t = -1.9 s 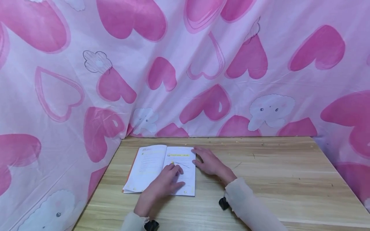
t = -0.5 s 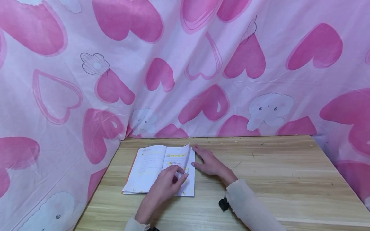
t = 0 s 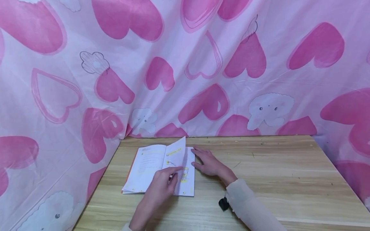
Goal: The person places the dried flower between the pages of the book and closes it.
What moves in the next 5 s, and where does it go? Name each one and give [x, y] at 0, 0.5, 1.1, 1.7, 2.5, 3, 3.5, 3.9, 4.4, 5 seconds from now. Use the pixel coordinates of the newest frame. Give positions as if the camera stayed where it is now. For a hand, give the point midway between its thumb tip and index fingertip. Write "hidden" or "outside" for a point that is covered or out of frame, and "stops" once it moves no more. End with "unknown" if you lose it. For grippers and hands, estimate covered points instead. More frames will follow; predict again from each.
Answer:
left hand: [180, 173] [163, 164] [145, 161] [135, 164] [147, 166] [169, 167] stops
right hand: [192, 157] [192, 157] [192, 157] [192, 157] [192, 157] [192, 157] [207, 155] [230, 173] [238, 183] [239, 181]

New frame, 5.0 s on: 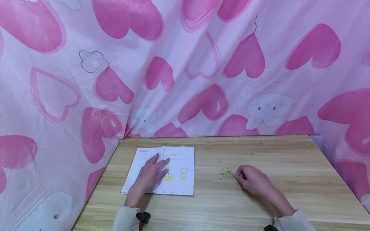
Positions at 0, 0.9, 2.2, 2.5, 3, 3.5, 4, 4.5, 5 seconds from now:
yellow dried flower sprig: [226, 172] [213, 166] [181, 164] stops
right hand: [238, 180] [223, 175] [190, 171] [186, 170] [184, 170] [191, 160] stops

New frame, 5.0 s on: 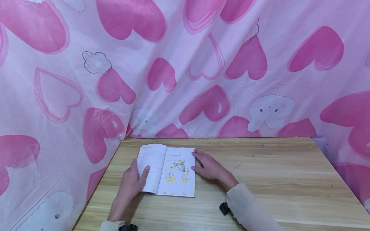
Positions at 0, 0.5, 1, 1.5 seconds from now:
illustrated book with orange cover: [162, 170] [163, 169] [164, 169] [171, 171]
left hand: [140, 164] [136, 160] [149, 159] [179, 167]

